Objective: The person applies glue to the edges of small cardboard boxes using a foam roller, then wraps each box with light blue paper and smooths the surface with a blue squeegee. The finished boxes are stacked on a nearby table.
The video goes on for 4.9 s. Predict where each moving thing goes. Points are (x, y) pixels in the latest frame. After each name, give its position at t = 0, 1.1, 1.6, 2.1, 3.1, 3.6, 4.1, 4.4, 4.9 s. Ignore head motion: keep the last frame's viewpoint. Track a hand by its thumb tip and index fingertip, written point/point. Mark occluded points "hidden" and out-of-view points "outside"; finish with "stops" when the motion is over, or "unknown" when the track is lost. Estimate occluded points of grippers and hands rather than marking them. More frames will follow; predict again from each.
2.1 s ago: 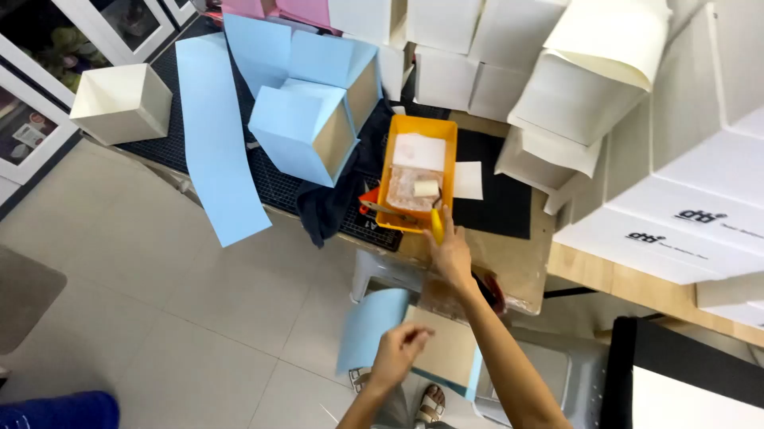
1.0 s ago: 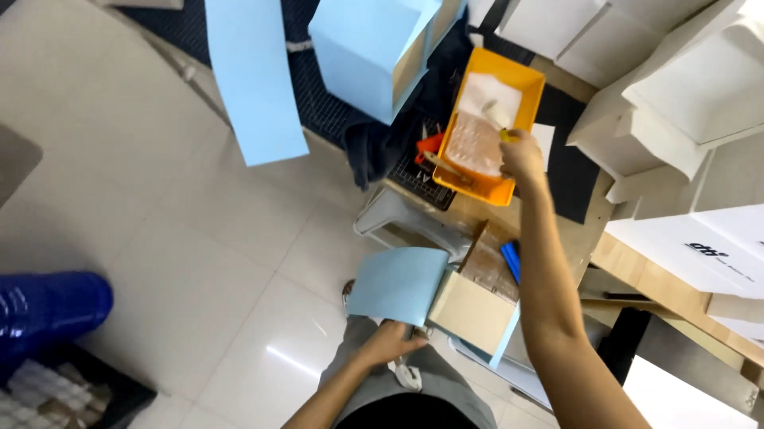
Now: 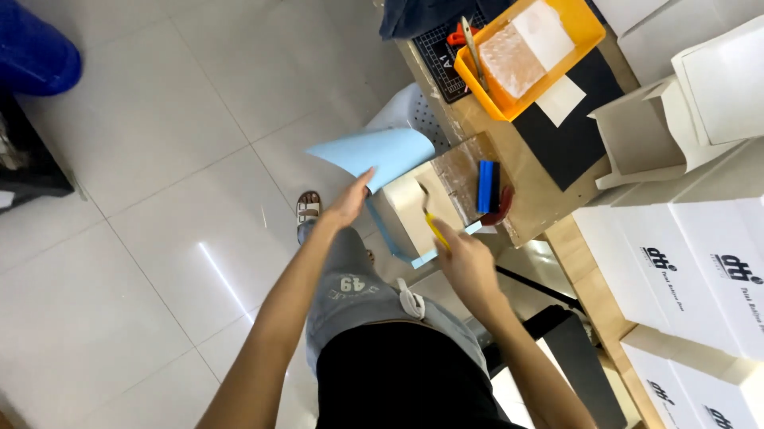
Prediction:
foam roller with yellow handle: (427, 214) (448, 186) (469, 223) (480, 247) (464, 254) (449, 253) (443, 253) (428, 220) (446, 193)
left hand: (373, 164)/(370, 168) (390, 167)/(377, 171) (402, 161)/(381, 167) (403, 164)/(377, 178) (409, 171)/(388, 181) (408, 174)/(388, 183) (399, 169)/(382, 183) (365, 162)/(373, 175) (384, 158)/(374, 167)
right hand: (437, 245)/(432, 223) (458, 214)/(454, 194) (485, 253)/(480, 230) (494, 278)/(488, 254) (477, 289)/(471, 264) (462, 287)/(457, 264) (458, 289)/(452, 267) (445, 252)/(437, 229) (457, 221)/(454, 198)

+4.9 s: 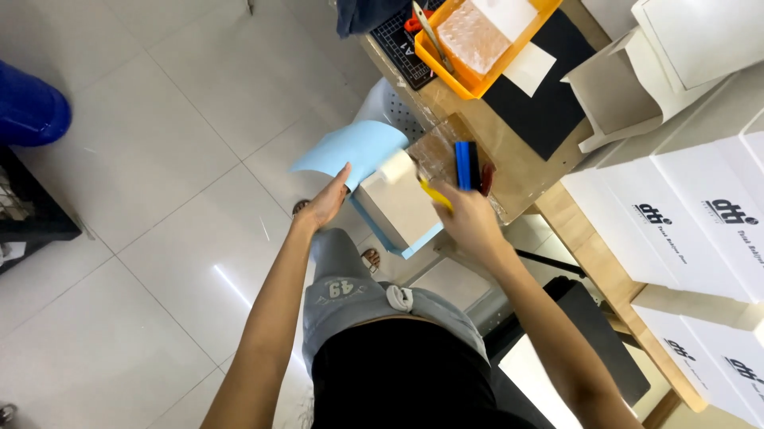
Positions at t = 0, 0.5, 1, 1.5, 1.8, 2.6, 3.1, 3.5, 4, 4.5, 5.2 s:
foam roller with yellow handle: (421, 181) (452, 200) (481, 58) (469, 75) stops
cardboard box with light blue paper wrap: (398, 204) (400, 205) (399, 182) (392, 153) (428, 187) (417, 213) (413, 202) (418, 195) (410, 201) (410, 194) (412, 185)
blue squeegee: (467, 166) (467, 166) (467, 166) (467, 166) (467, 166) (467, 166) (467, 166) (467, 166) (467, 166) (467, 166) (411, 174)
left hand: (351, 156)/(348, 167) (352, 209)/(351, 194) (374, 126)/(382, 107) (398, 121)/(405, 99) (403, 140)/(421, 123) (409, 167)/(434, 140) (443, 234)/(472, 213) (440, 215)/(469, 209) (419, 145)/(408, 156) (370, 185)/(347, 188) (375, 184)/(385, 148)
right hand: (433, 208)/(428, 185) (466, 225)/(460, 198) (467, 74)/(483, 57) (347, 179)/(387, 125) (462, 235)/(458, 240) (441, 274)/(444, 275) (461, 277)/(469, 276) (482, 227)/(501, 226) (428, 178)/(436, 171) (429, 178)/(435, 170) (409, 181)/(426, 162)

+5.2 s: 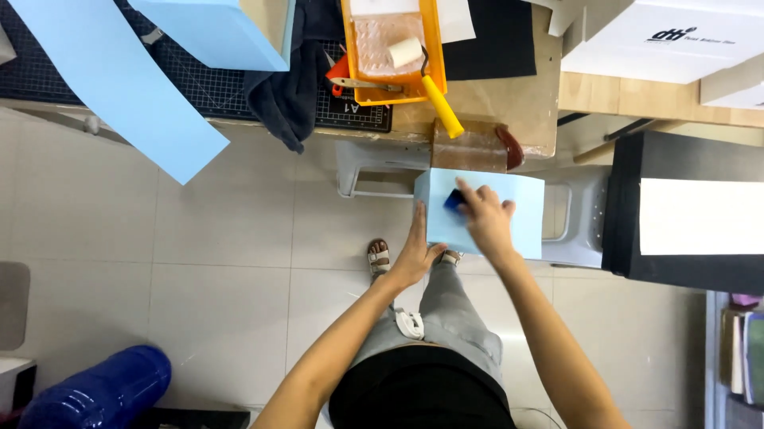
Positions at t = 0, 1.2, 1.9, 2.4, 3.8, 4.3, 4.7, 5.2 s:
blue squeegee: (456, 200) (455, 228) (481, 176) (439, 172) (515, 193) (432, 176) (474, 208) (479, 229)
left hand: (445, 241)/(422, 204) (442, 251)/(422, 207) (466, 188)/(424, 178) (455, 187)/(429, 180) (432, 157)/(456, 177) (422, 162)/(451, 181) (423, 154)/(444, 167) (448, 173)/(450, 168)
right hand: (461, 207)/(459, 182) (467, 237)/(477, 222) (482, 177)/(482, 166) (444, 178)/(444, 157) (511, 195)/(535, 186) (484, 189)/(489, 183) (472, 213)/(479, 206) (478, 235)/(491, 228)

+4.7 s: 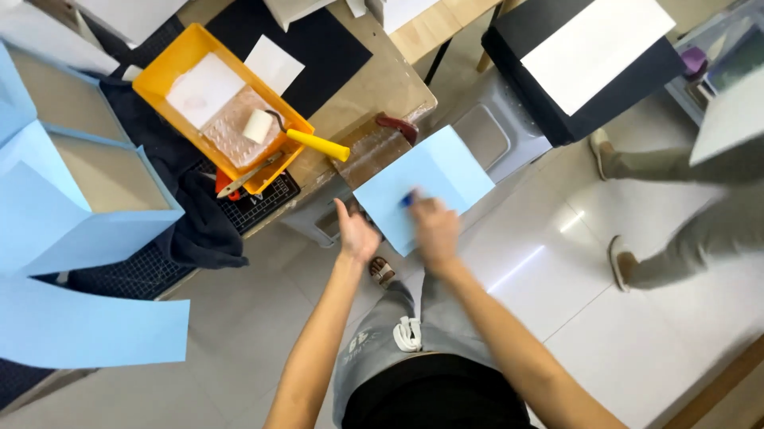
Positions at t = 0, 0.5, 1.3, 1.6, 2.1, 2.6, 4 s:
cardboard box with light blue paper wrap: (418, 193) (418, 191) (417, 203) (414, 198) (416, 196) (417, 210) (406, 216)
blue squeegee: (411, 199) (428, 212) (434, 183) (450, 190) (486, 165) (476, 197) (471, 203)
left hand: (334, 195)/(363, 186) (367, 191)/(367, 184) (369, 216)/(359, 222) (373, 209)/(365, 214) (436, 212)/(453, 197) (423, 198)/(444, 185) (412, 201)/(430, 176)
right hand: (410, 206)/(412, 196) (430, 219)/(434, 206) (431, 192)/(427, 174) (447, 199)/(440, 183) (476, 168)/(485, 144) (479, 204)/(472, 187) (465, 214)/(456, 215)

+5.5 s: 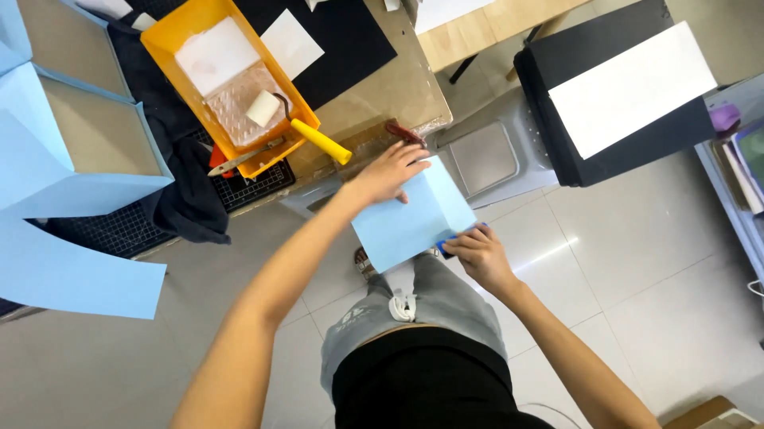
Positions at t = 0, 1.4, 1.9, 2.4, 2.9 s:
blue squeegee: (451, 247) (343, 209) (419, 176) (438, 207) (433, 187)
left hand: (406, 204)/(428, 165) (343, 219)/(350, 193) (419, 186)/(420, 159) (433, 214)/(443, 194) (426, 194)/(434, 172)
right hand: (452, 248)/(443, 250) (415, 244)/(426, 218) (438, 247)/(449, 214) (440, 241)/(447, 217) (439, 243)/(446, 222)

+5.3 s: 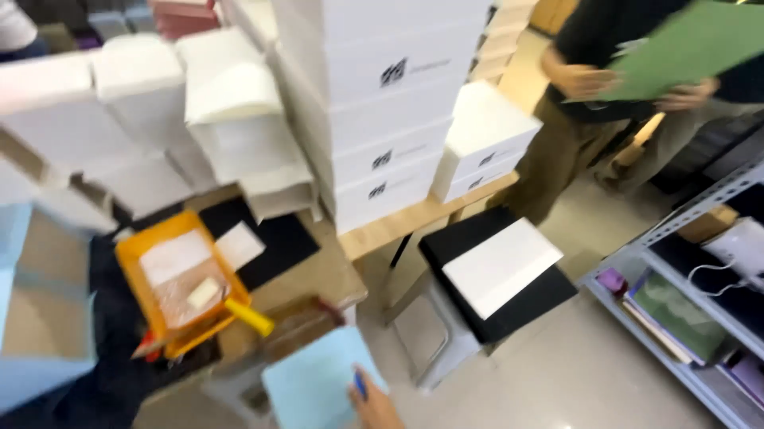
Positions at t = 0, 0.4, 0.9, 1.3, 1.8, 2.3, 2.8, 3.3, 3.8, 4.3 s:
cardboard box with light blue paper wrap: (322, 383) (312, 374) (312, 379) (304, 375) (303, 381) (308, 377) (308, 373) (306, 377) (321, 375) (297, 384)
blue squeegee: (359, 384) (353, 376) (264, 406) (282, 422) (267, 381) (305, 374) (307, 388) (309, 322) (317, 371) (374, 412)
left hand: (325, 397)/(296, 373) (307, 425)/(272, 404) (307, 428)/(273, 400) (305, 426)/(268, 400) (304, 427)/(267, 400) outside/(270, 401) outside/(267, 399) (300, 427)/(265, 397) outside/(268, 406) outside/(231, 415)
right hand: (351, 380)/(356, 359) (353, 382)/(362, 354) (283, 402)/(258, 395) (295, 409)/(269, 403) (280, 381)/(259, 374) (305, 390)/(306, 364) (317, 399)/(312, 375) (316, 328)/(311, 308) (312, 370)/(321, 352) (366, 385)/(365, 381)

